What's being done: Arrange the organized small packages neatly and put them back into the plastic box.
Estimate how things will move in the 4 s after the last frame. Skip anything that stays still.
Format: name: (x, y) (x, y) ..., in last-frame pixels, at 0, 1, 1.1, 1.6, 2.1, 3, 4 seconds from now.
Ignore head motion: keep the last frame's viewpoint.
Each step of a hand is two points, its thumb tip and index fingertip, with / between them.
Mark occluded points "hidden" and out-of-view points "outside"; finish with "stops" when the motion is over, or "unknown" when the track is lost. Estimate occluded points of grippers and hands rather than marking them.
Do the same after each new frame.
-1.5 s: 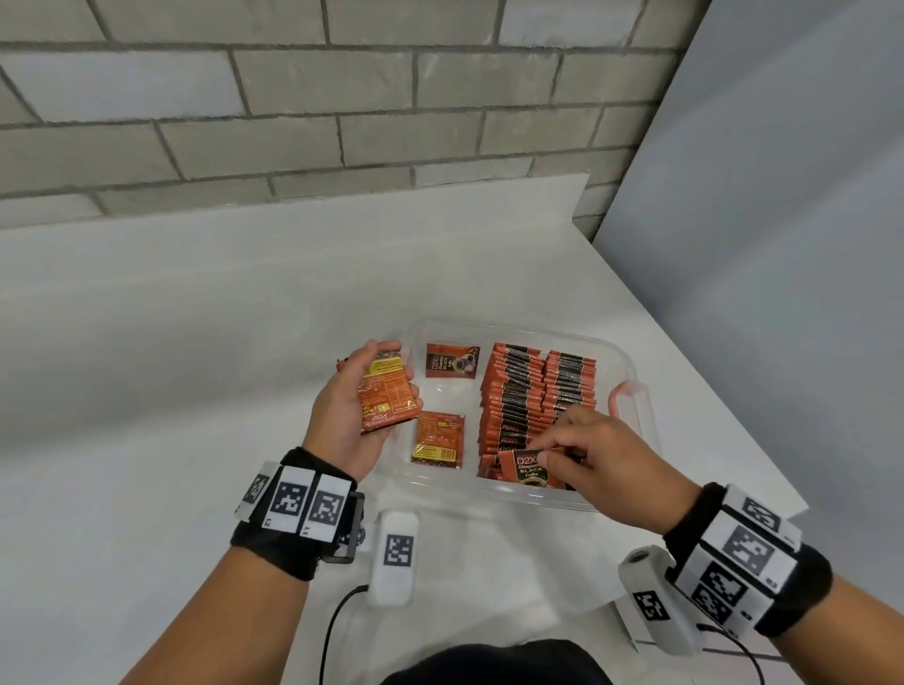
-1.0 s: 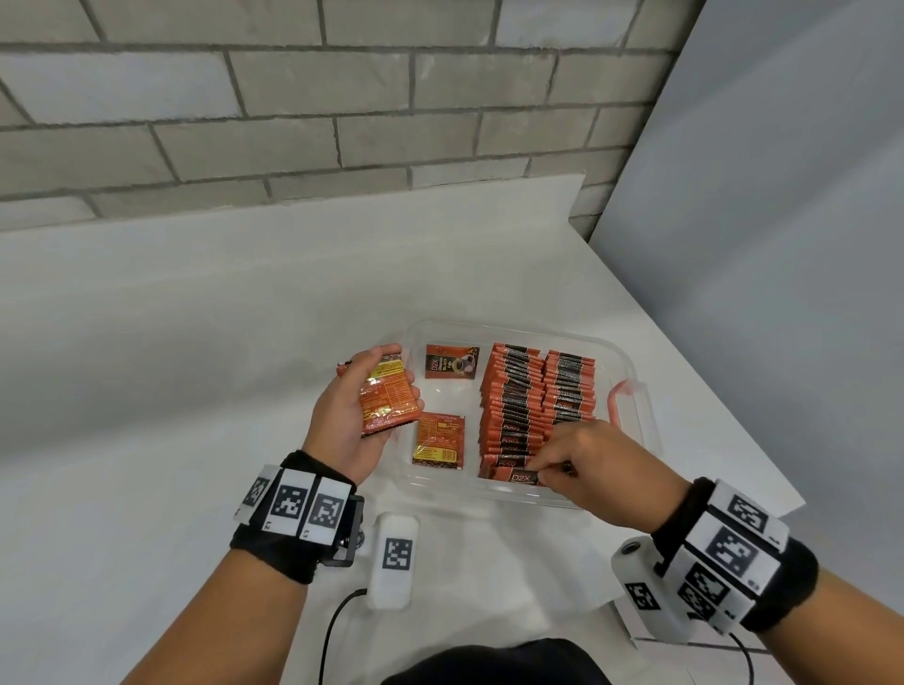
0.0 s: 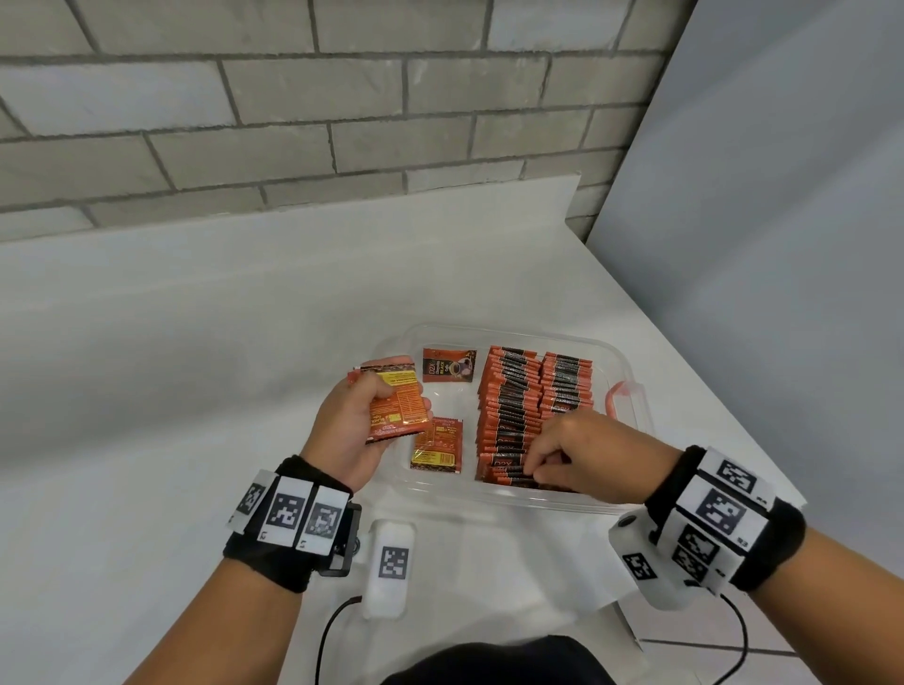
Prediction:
orange coffee sachet: hidden (503, 414) (514, 423) (535, 459) (512, 471) hidden hidden
small bunch of orange coffee sachets: (395, 400) (450, 406) (457, 410) (431, 418) (431, 418) (478, 420) (530, 404)
left hand: (392, 383)/(408, 360) (491, 412)/(486, 359) (499, 419)/(496, 368) (452, 383)/(456, 368) (452, 386)/(457, 370) (483, 404)/(492, 389) (505, 407)/(505, 395)
right hand: (529, 469)/(520, 476) (531, 423)/(528, 389) (533, 402)/(523, 359) (550, 436)/(538, 437) (529, 475)/(511, 469) (516, 405)/(511, 370) (544, 390)/(535, 372)

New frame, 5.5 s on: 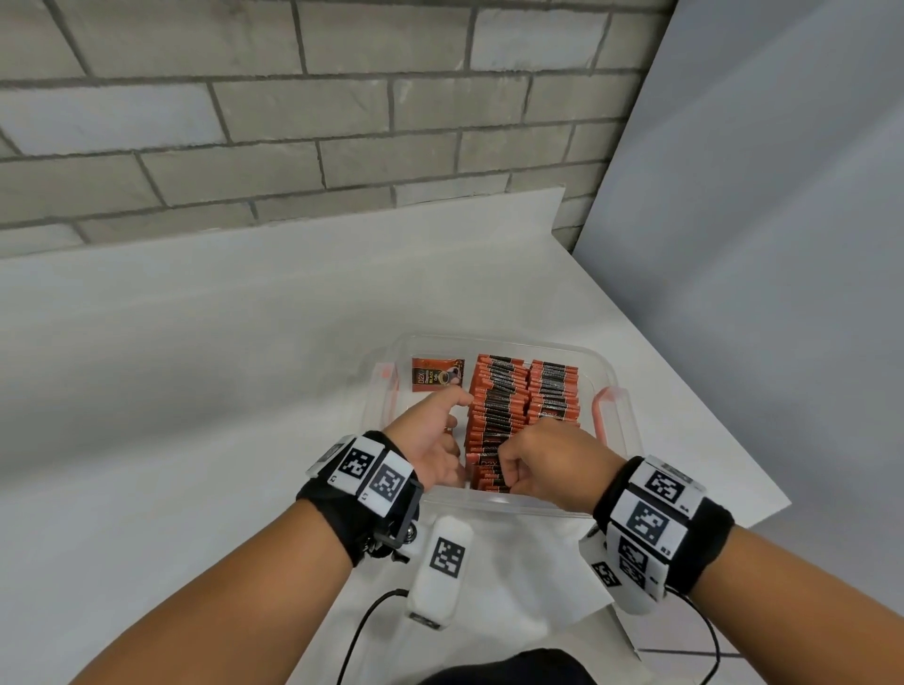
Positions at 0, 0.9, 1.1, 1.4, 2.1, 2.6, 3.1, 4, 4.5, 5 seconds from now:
orange sachet with yellow label: hidden (422, 454) (424, 457) (425, 463) (415, 402) (427, 438) (434, 441) (520, 361) (524, 389) (575, 373)
orange and black coffee sachet: (438, 373) (438, 373) (438, 373) (438, 373) (438, 373) hidden hidden (468, 376) (489, 358) (496, 425)
left hand: (480, 400)/(467, 423) (381, 421)/(382, 413) (383, 422)/(385, 420) (384, 419)/(385, 416) (384, 420)/(386, 418) (384, 419)/(386, 417) (383, 419)/(386, 417) (474, 393)/(467, 371) (517, 371)/(538, 354) (520, 381)/(558, 406)
right hand: (514, 479)/(508, 484) (412, 437)/(416, 422) (418, 442)/(419, 432) (404, 460)/(418, 443) (424, 377)/(420, 371) (421, 439)/(415, 390) (423, 430)/(428, 412) (515, 352)/(504, 366) (530, 378)/(508, 388) (555, 386)/(573, 378)

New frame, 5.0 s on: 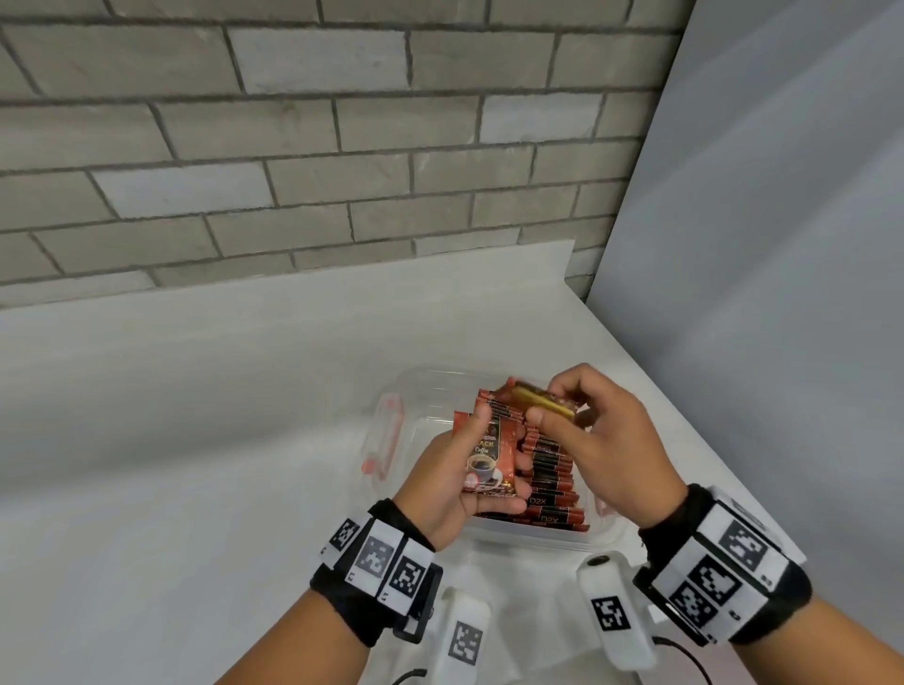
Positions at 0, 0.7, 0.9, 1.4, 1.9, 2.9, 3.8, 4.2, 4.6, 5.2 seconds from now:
orange sachet with yellow label: (542, 401) (487, 422) (497, 425) (562, 509) (559, 512) (549, 520) (550, 522) (546, 523) hidden hidden
orange and black coffee sachet: (487, 455) (432, 420) (433, 415) (434, 409) (433, 419) (435, 420) (432, 420) (435, 421) (500, 426) (545, 495)
left hand: (492, 406)/(532, 433) (497, 459)/(499, 430) (494, 460)/(495, 433) (469, 412)/(481, 404) (468, 422)/(481, 417) (467, 423)/(481, 416) (465, 422)/(476, 416) (459, 422)/(475, 421) (519, 446)/(527, 428) (481, 421)/(470, 422)
right hand: (527, 413)/(540, 406) (497, 417)/(486, 385) (506, 419)/(494, 405) (575, 497)/(563, 498) (565, 483)/(557, 498) (562, 508)/(552, 517) (564, 511)/(563, 526) (559, 511)/(563, 523) (524, 440)/(513, 413) (570, 507)/(559, 514)

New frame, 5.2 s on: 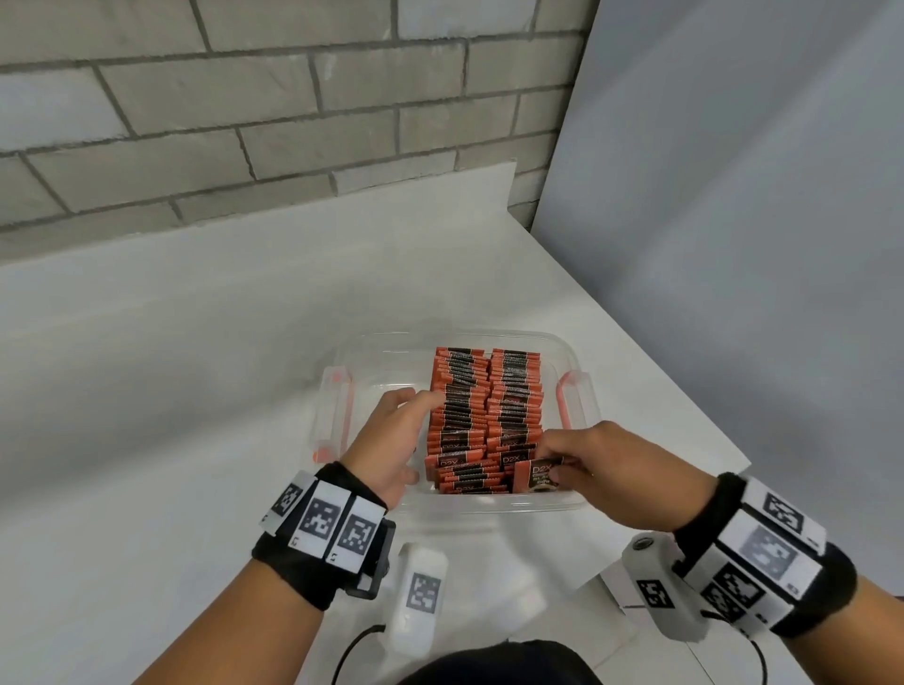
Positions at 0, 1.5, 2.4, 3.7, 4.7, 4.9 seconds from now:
left hand: (445, 389)/(431, 389) (451, 392)/(464, 404) (446, 379)/(457, 419) (460, 383)/(480, 406) (460, 381)/(485, 405) (459, 384)/(472, 409)
right hand: (549, 466)/(538, 475) (540, 513)/(544, 507) (541, 365)/(555, 394) (518, 393)/(523, 396) (487, 501)/(500, 436) (479, 469)/(495, 414)

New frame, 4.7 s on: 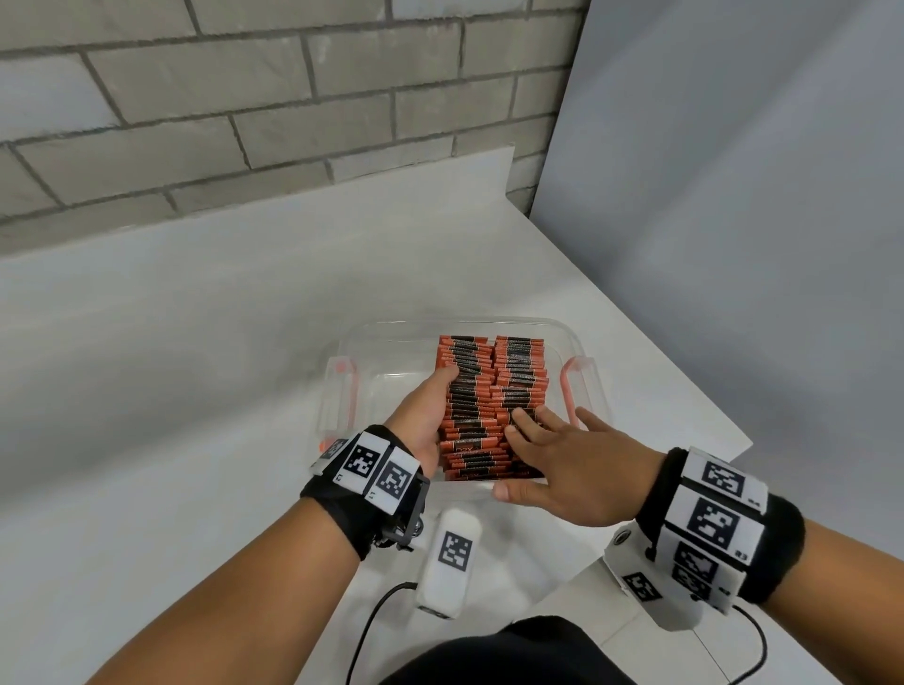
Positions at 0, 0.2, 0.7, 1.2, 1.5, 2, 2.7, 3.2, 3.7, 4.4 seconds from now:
left hand: (464, 367)/(489, 390) (463, 370)/(477, 395) (455, 335)/(464, 363) (443, 311)/(429, 345) (458, 299)/(450, 340) (447, 315)/(436, 363) (479, 368)/(485, 408) (480, 384)/(477, 414) (483, 386)/(491, 420) (474, 383)/(476, 413)
right hand: (494, 485)/(504, 421) (485, 453)/(500, 399) (527, 341)/(516, 383) (536, 321)/(546, 349) (528, 309)/(518, 345) (526, 314)/(509, 358) (523, 359)/(509, 401) (521, 363)/(509, 402) (509, 365)/(514, 405) (520, 367)/(512, 406)

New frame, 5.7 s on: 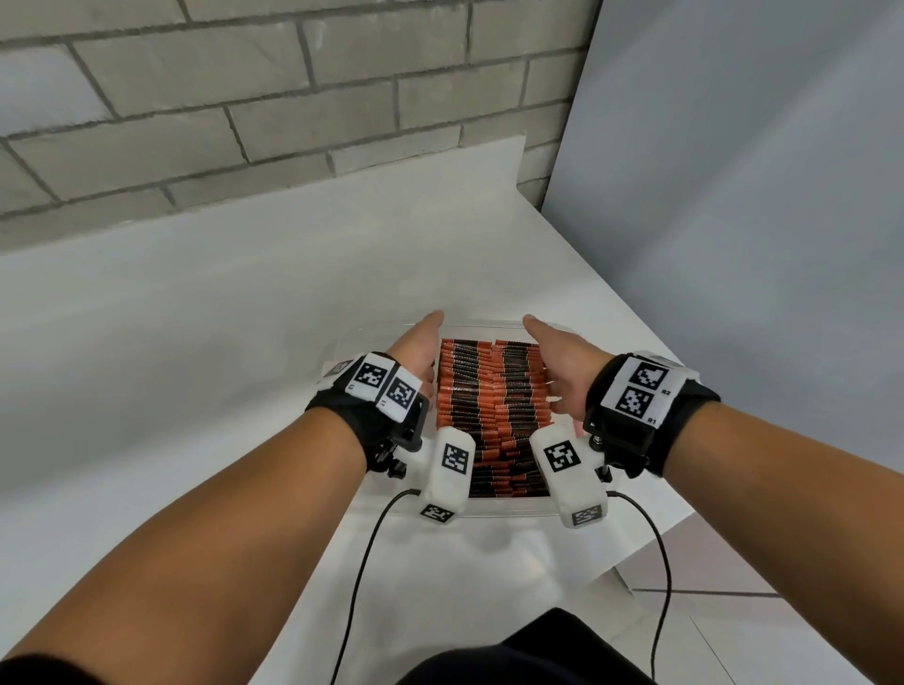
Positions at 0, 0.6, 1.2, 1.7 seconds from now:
clear plastic box: (463, 417) (461, 421) (356, 313) (319, 266)
rows of orange coffee sachets: (493, 415) (494, 415) (379, 301) (338, 253)
left hand: (450, 317)/(460, 361) (328, 458)/(309, 448) (257, 377)/(241, 361) (229, 323)/(216, 310)
right hand: (522, 315)/(508, 357) (585, 431)/(595, 412) (475, 317)/(478, 311) (427, 268)/(433, 262)

